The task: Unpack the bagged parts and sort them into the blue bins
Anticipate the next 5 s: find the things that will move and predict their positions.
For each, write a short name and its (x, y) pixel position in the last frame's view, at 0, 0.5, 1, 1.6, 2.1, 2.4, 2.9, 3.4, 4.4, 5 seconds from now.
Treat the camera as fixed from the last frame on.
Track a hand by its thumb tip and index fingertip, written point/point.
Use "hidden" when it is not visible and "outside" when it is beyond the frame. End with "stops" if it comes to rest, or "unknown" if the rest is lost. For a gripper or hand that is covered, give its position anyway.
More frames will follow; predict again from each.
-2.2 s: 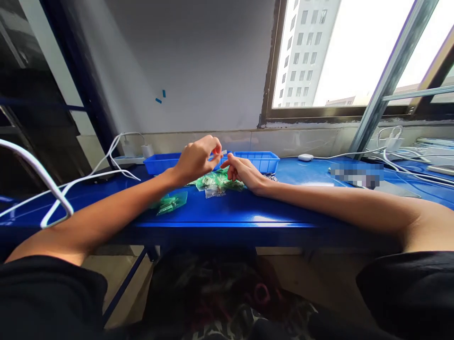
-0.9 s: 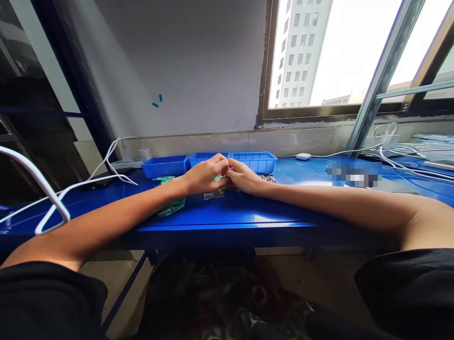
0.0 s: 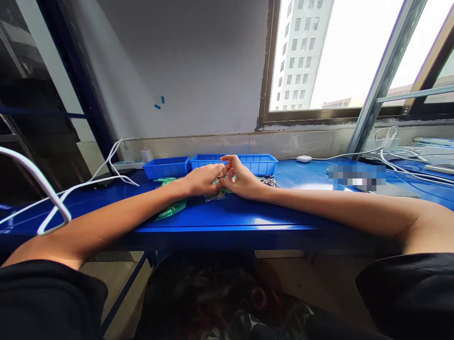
small clear bag of metal parts: (223, 176) hidden hidden (219, 174) (219, 170) (216, 170) (227, 168) (217, 162) (202, 152) (201, 154)
left hand: (221, 185)/(223, 179) (219, 188)/(222, 186) (218, 186)/(220, 183) (214, 176)/(218, 158) (223, 157)/(223, 171) (221, 165)/(224, 158) (224, 172)/(224, 175) (227, 182)/(227, 182) (196, 151)/(200, 152) (194, 152)/(196, 153)
right hand: (222, 181)/(220, 163) (220, 182)/(217, 166) (220, 182)/(219, 170) (222, 173)/(224, 171) (227, 172)/(226, 175) (223, 176)/(221, 176) (228, 163)/(228, 171) (228, 171)/(220, 167) (218, 186)/(216, 187) (217, 188)/(215, 190)

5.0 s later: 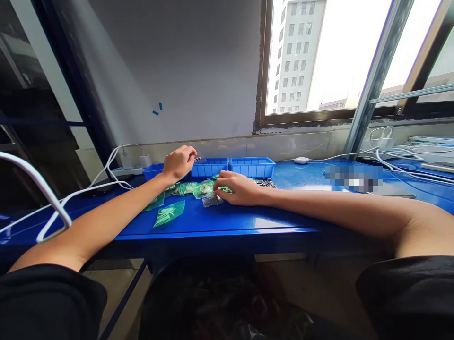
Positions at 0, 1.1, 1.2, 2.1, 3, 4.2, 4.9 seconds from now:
blue plastic bin: (253, 167) (253, 167) (253, 167) (247, 169) (249, 159) (251, 161) (252, 160)
left hand: (193, 157)/(195, 158) (205, 172)/(202, 168) (205, 172)/(203, 166) (222, 185)/(228, 181) (223, 186)/(229, 182) (205, 165)/(206, 155) (192, 172)/(200, 174)
right hand: (216, 192)/(215, 194) (216, 193)/(214, 196) (216, 193)/(214, 196) (239, 172)/(240, 172) (252, 173)/(250, 170) stops

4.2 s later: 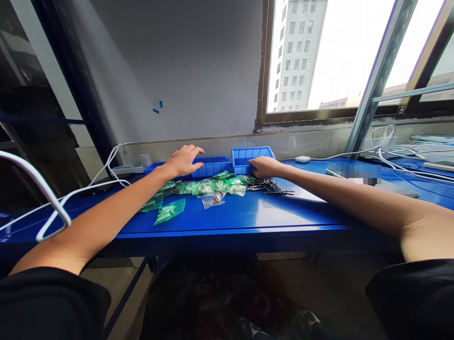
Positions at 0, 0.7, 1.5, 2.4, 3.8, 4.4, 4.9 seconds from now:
left hand: (206, 163)/(207, 153) (193, 170)/(201, 172) (201, 174)/(202, 170) (224, 170)/(224, 168) (207, 168)/(202, 167) (206, 173)/(202, 167) (205, 174)/(202, 167)
right hand: (255, 173)/(251, 170) (253, 174)/(251, 170) (252, 164)/(252, 154) (230, 171)/(226, 158) unknown

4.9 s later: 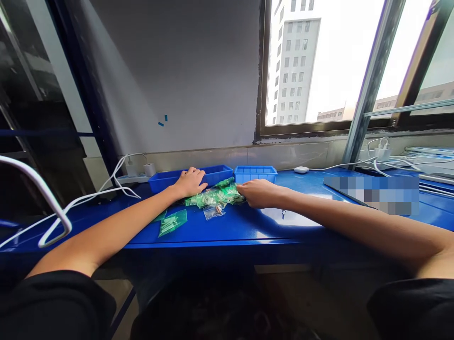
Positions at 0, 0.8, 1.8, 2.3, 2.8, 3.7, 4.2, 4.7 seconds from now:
left hand: (208, 185)/(205, 179) (209, 186)/(207, 178) (226, 185)/(222, 188) (226, 185)/(227, 186) (223, 185)/(226, 188) (226, 188)/(231, 188) stops
right hand: (253, 201)/(243, 202) (249, 198)/(234, 191) (235, 189)/(225, 182) (237, 186)/(227, 180) (235, 185)/(231, 185) (236, 184)/(236, 187) (235, 187)/(233, 187) (234, 188)/(234, 189)

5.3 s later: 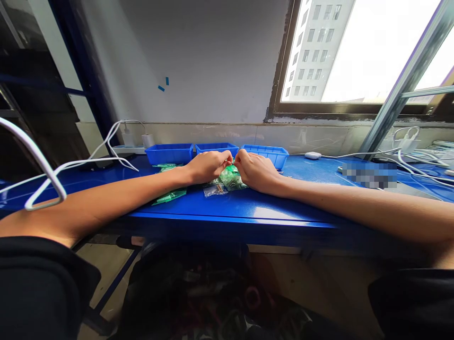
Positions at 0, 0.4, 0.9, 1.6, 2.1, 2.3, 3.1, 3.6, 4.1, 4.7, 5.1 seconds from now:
thin black pin: (233, 161) (235, 162) (234, 163) (233, 161) (231, 161) (233, 162) (232, 163) (231, 159) (255, 142) hidden hidden
left hand: (226, 165)/(229, 165) (226, 164)/(230, 163) (224, 165)/(229, 167) (222, 164)/(228, 165) (223, 164)/(228, 163) (225, 165)/(229, 164) (226, 166)/(228, 165) (223, 163)/(226, 164) (215, 159)/(215, 148) (201, 158)/(204, 159) (207, 169)/(202, 165)
right hand: (238, 165)/(236, 165) (238, 163)/(237, 164) (235, 168)/(236, 166) (239, 167)/(236, 165) (235, 166)/(236, 165) (236, 167)/(236, 167) (237, 165)/(236, 167) (237, 162)/(232, 161) (261, 137)/(261, 142) (245, 154)/(247, 150) (243, 157)/(241, 149)

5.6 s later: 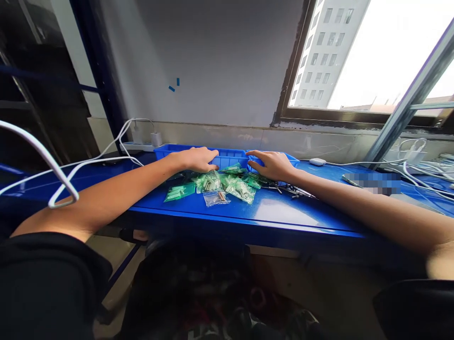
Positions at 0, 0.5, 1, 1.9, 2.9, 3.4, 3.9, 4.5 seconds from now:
small green bag of parts: hidden hidden (233, 171) (223, 168) (240, 158) (236, 160) (245, 152) (246, 165)
left hand: (218, 171)/(215, 164) (224, 158)/(235, 152) (233, 175)/(240, 172) (227, 165)/(228, 166) (245, 174)/(239, 177) (236, 155)/(233, 170) (232, 152)/(241, 152) (231, 171)/(239, 168)
right hand: (249, 163)/(245, 155) (249, 163)/(245, 156) (246, 165)/(244, 158) (230, 181)/(228, 183) (245, 164)/(238, 161) (242, 169)/(233, 166) (248, 160)/(241, 170) (241, 167)/(242, 175)

